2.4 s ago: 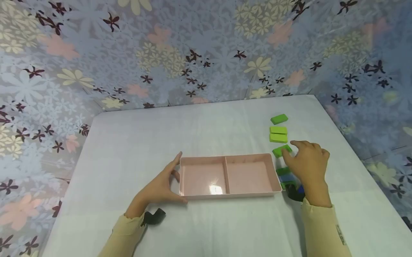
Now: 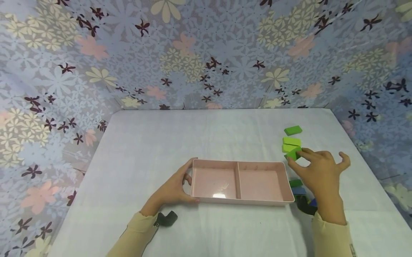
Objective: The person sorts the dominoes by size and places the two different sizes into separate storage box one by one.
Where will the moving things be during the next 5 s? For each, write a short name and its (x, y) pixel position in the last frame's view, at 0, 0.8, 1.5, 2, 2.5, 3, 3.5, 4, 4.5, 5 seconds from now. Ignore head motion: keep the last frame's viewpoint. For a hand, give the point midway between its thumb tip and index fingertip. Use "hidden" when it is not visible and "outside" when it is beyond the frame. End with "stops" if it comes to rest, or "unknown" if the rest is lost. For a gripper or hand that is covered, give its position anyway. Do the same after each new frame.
green domino: (294, 153) (285, 156) (263, 166) (242, 169) (222, 175) (211, 174) (205, 176) (200, 176) (195, 178) (195, 179)
right hand: (297, 155) (290, 158) (266, 169) (246, 176) (226, 181) (216, 182) (209, 183) (203, 184) (201, 188) (201, 187)

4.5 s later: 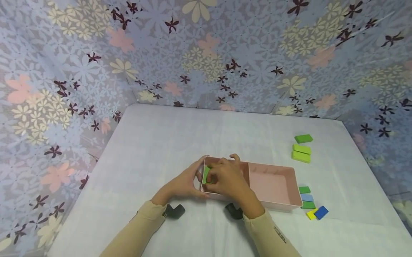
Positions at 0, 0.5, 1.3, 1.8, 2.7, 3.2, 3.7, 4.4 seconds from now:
right hand: (212, 185) (212, 185) (212, 185) (215, 179) (241, 172) (261, 168) (273, 166) (290, 167)

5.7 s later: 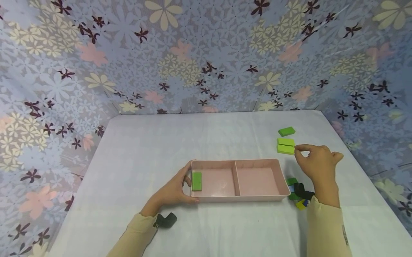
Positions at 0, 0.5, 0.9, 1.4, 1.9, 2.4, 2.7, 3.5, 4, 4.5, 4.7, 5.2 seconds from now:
lime green domino: (286, 149) (286, 149) (286, 149) (285, 148) (284, 147) (287, 149) (290, 151) (286, 147) (280, 152) (271, 151) (266, 151) (259, 154)
right hand: (302, 149) (299, 146) (292, 147) (287, 147) (286, 148) (288, 150) (291, 151) (289, 149) (283, 154) (273, 155) (269, 155) (261, 160)

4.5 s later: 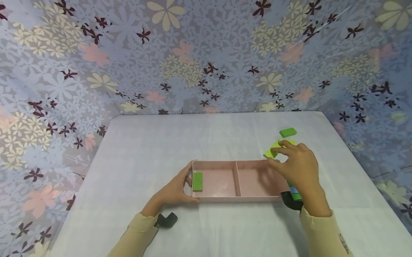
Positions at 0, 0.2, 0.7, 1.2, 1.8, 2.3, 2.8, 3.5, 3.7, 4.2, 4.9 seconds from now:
lime green domino: (272, 151) (267, 152) (259, 155) (247, 160) (235, 166) (223, 171) (215, 174) (209, 179) stops
right hand: (274, 155) (270, 155) (262, 160) (249, 166) (238, 173) (228, 176) (219, 179) (212, 184) stops

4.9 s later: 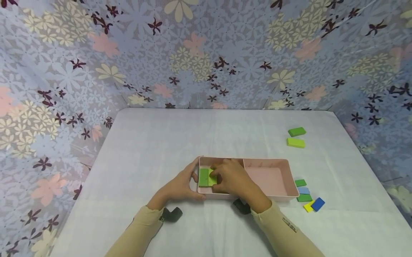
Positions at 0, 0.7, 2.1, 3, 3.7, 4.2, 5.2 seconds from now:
right hand: (217, 182) (220, 179) (290, 159) (303, 151) (302, 147) (298, 146) (297, 142)

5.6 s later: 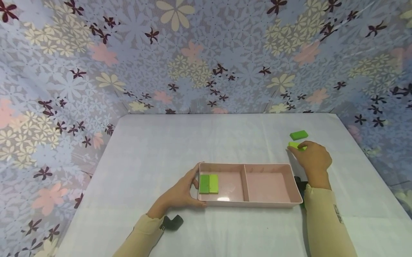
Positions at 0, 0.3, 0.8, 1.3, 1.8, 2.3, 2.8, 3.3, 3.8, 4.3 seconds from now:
lime green domino: (297, 146) (297, 145) (301, 150) (304, 147) (296, 147) (289, 151) (284, 154) (256, 166) (239, 174) (228, 178)
right hand: (298, 147) (298, 147) (304, 152) (307, 151) (299, 152) (293, 157) (289, 160) (264, 173) (247, 180) (239, 185)

